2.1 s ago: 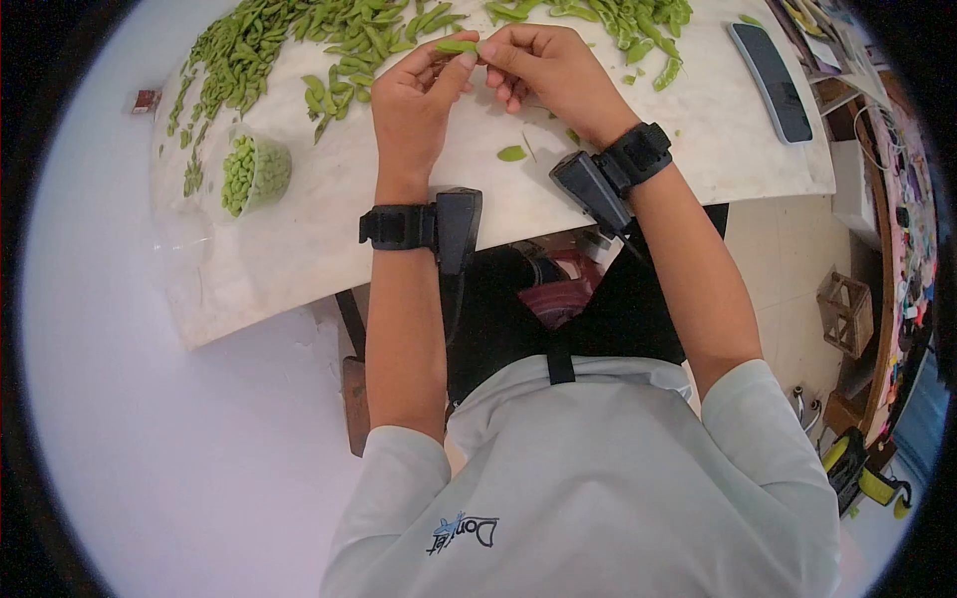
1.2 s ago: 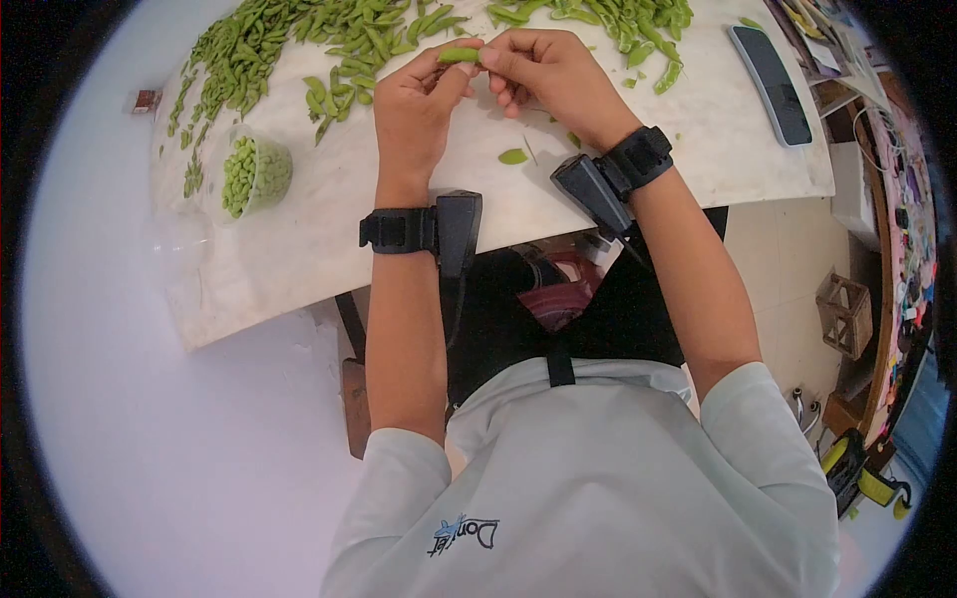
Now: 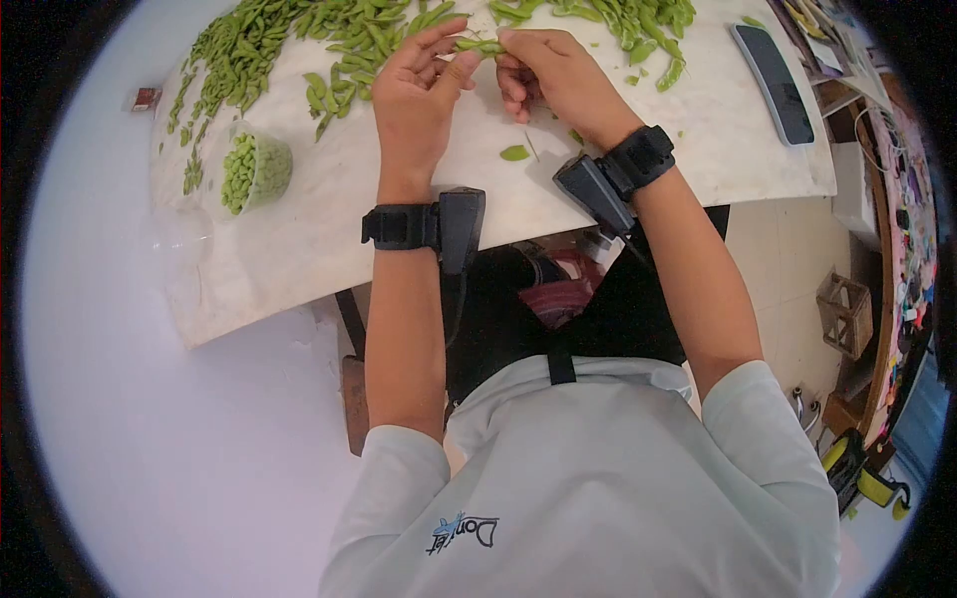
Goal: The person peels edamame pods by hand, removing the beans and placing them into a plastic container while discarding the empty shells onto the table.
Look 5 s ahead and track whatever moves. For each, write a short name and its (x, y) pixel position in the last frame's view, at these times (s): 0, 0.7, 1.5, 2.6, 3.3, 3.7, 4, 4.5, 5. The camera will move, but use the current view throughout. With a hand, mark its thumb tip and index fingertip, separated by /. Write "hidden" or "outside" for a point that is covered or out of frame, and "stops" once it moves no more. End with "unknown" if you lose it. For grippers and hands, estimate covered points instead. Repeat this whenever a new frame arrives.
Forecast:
green edamame pod: (477, 46) (491, 56) (480, 47) (493, 56) (482, 67) (478, 65) (477, 67) (486, 70) (488, 65)
left hand: (474, 53)/(470, 29) (495, 70)/(488, 42) (422, 40)/(427, 38) (489, 71)/(486, 47) (466, 73)/(475, 64) (463, 69)/(470, 59) (461, 66)/(464, 50) (467, 62)/(469, 46) (483, 59)/(485, 38)
right hand: (504, 37)/(511, 83) (506, 35)/(523, 88) (502, 24)/(524, 79) (503, 36)/(522, 86) (488, 45)/(518, 90) (488, 45)/(510, 93) (481, 52)/(491, 94) (485, 51)/(487, 71) (490, 48)/(495, 71)

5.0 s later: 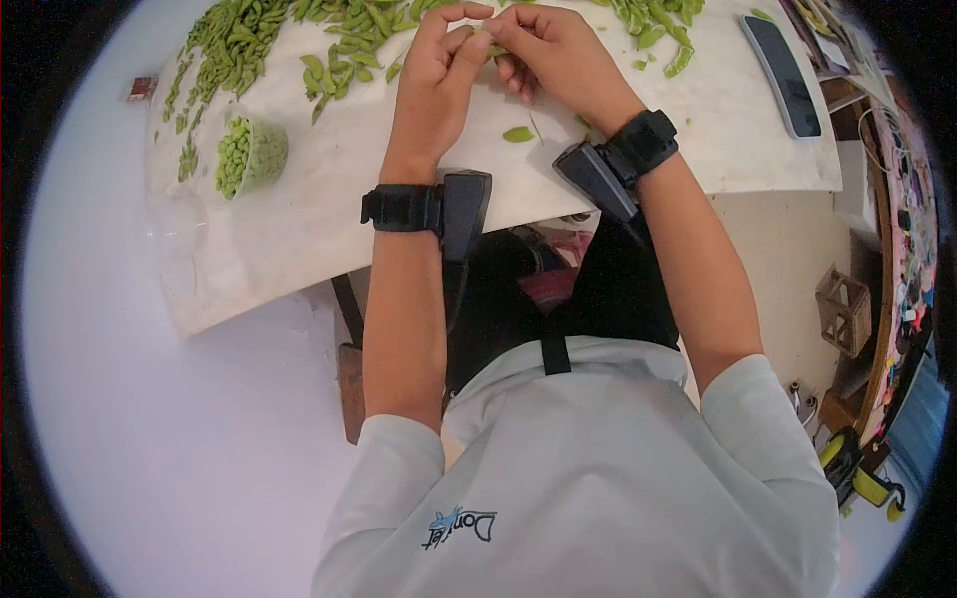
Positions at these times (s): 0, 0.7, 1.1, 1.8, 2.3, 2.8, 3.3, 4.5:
green edamame pod: (492, 43) (495, 33) (502, 40) (492, 35) outside hidden hidden hidden
left hand: (487, 37)/(489, 17) (494, 40)/(483, 20) (501, 47)/(497, 31) (443, 31)/(447, 33) (423, 19)/(423, 9) (190, 160)/(199, 145) (321, 55)/(319, 30) outside
right hand: (494, 26)/(499, 50) (506, 8)/(503, 34) (510, 5)/(503, 30) (506, 7)/(490, 28) (533, 6)/outside (543, 14)/(529, 22) outside/(523, 11) outside/(528, 30)

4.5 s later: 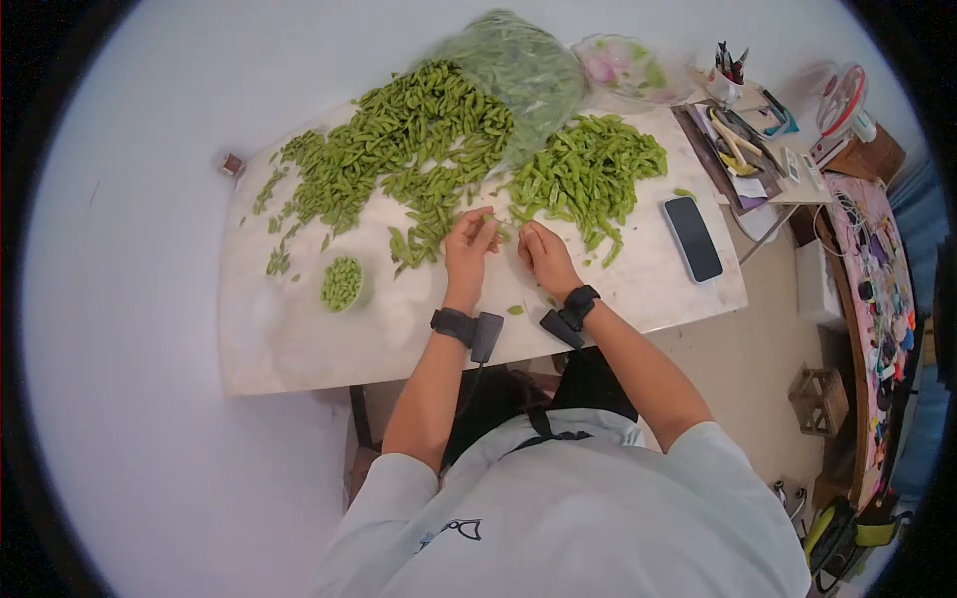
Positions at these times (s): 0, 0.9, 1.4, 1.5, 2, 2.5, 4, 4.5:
green edamame pod: (498, 226) (499, 238) (509, 242) (506, 241) (510, 236) (509, 236) (507, 244) (504, 242)
left hand: (491, 225)/(492, 212) (501, 243)/(495, 236) (507, 248)/(503, 245) (504, 244)/(500, 239) (502, 240)/(493, 235) (500, 241)/(502, 232) (501, 247)/(503, 245) (497, 244)/(496, 252)
right hand: (526, 230)/(525, 247) (516, 245)/(522, 261) (516, 242)/(518, 256) (515, 243)/(517, 256) (525, 234)/(525, 252) (520, 237)/(517, 256) (512, 247)/(517, 262) (508, 249)/(511, 246)

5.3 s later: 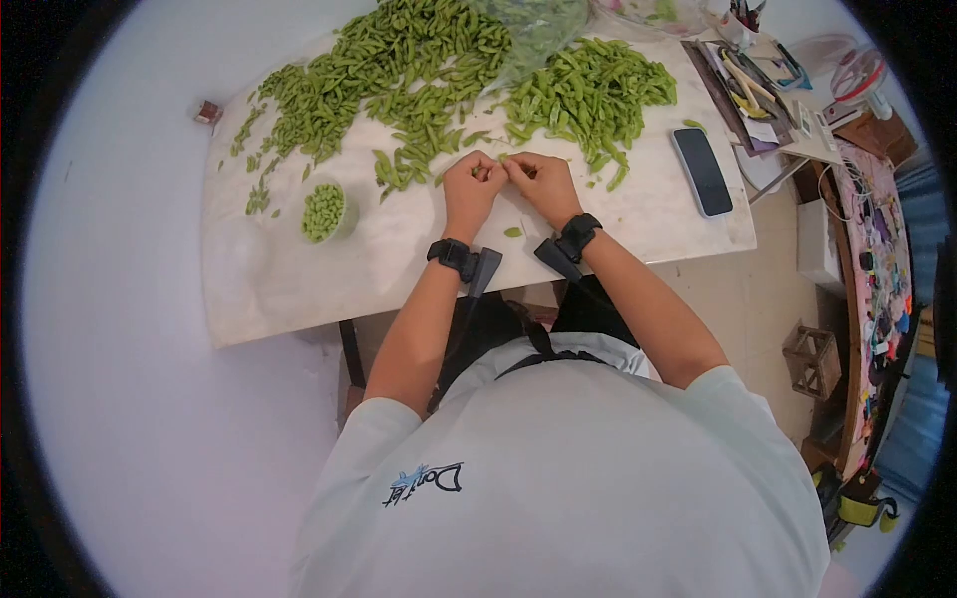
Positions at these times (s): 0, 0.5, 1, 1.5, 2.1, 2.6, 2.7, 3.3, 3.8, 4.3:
green edamame pod: (501, 158) (507, 161) (505, 161) (512, 161) (514, 173) (502, 166) (505, 164) (514, 157) hidden hidden
left hand: (500, 168)/(492, 175) (503, 169)/(496, 176) (504, 171)/(507, 154) (509, 162)/(507, 158) (509, 166)/(505, 166) (487, 153)/(489, 166) (473, 155)/(480, 174) (309, 200)/(300, 196) (476, 149)/(479, 130) (481, 148)/(483, 136)
right hand: (508, 165)/(509, 164) (518, 158)/(518, 161) (515, 153)/(521, 158) (518, 154)/(519, 161) (517, 161)/(517, 166) (510, 158)/(515, 167) (514, 156)/(517, 170) (518, 150)/(518, 171) (538, 120)/(527, 120) (527, 136)/(524, 152)

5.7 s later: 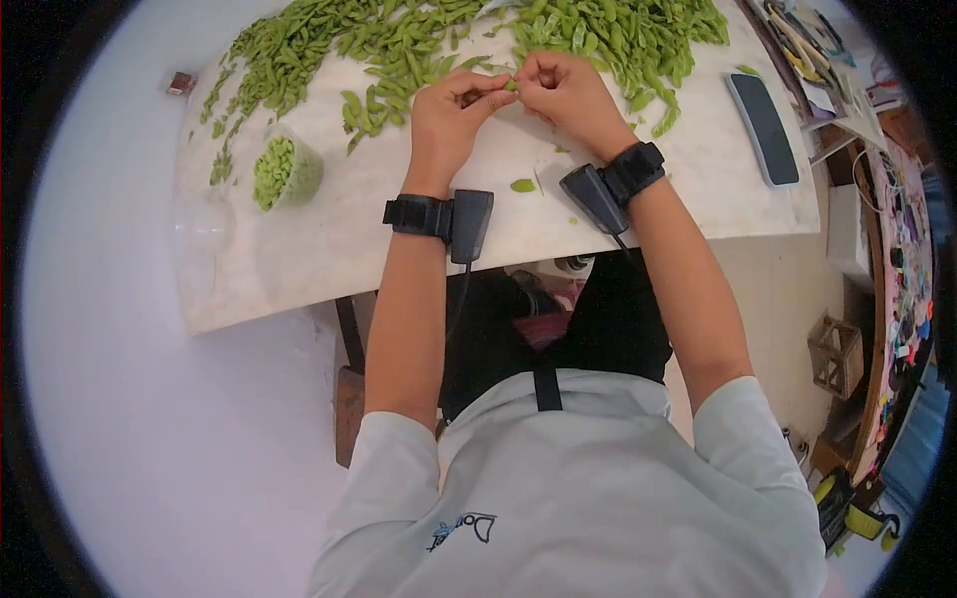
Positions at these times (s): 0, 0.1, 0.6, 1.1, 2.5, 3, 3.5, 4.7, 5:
left hand: (506, 96)/(506, 83) (504, 97)/(503, 83) (504, 97)/(506, 81) (500, 91)/(495, 67) (497, 98)/(500, 78) (501, 97)/(505, 81) (504, 94)/(503, 81) (502, 92)/(506, 78) (505, 98)/(499, 84)

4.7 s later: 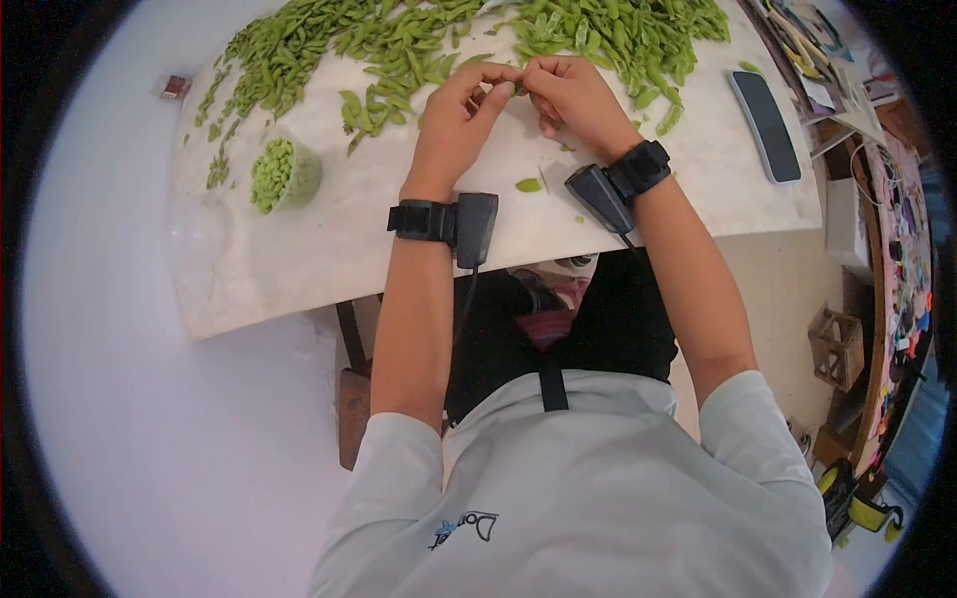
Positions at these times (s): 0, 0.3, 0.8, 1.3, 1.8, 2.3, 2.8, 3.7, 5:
left hand: (508, 89)/(511, 76) (511, 96)/(504, 81) (416, 95)/(402, 88) (221, 185)/(218, 184) (311, 120)/(312, 113) (367, 72)/(372, 65) (390, 91)/(396, 76) (495, 74)/(495, 55) (495, 83)/(486, 65)
right hand: (524, 76)/(531, 100) (525, 74)/(532, 99) (583, 38)/(553, 32) (597, 39)/(589, 50) (584, 43)/(574, 56) (592, 35)/(585, 51) (590, 28)/(574, 42) (525, 54)/(514, 64) (513, 76)/(517, 76)

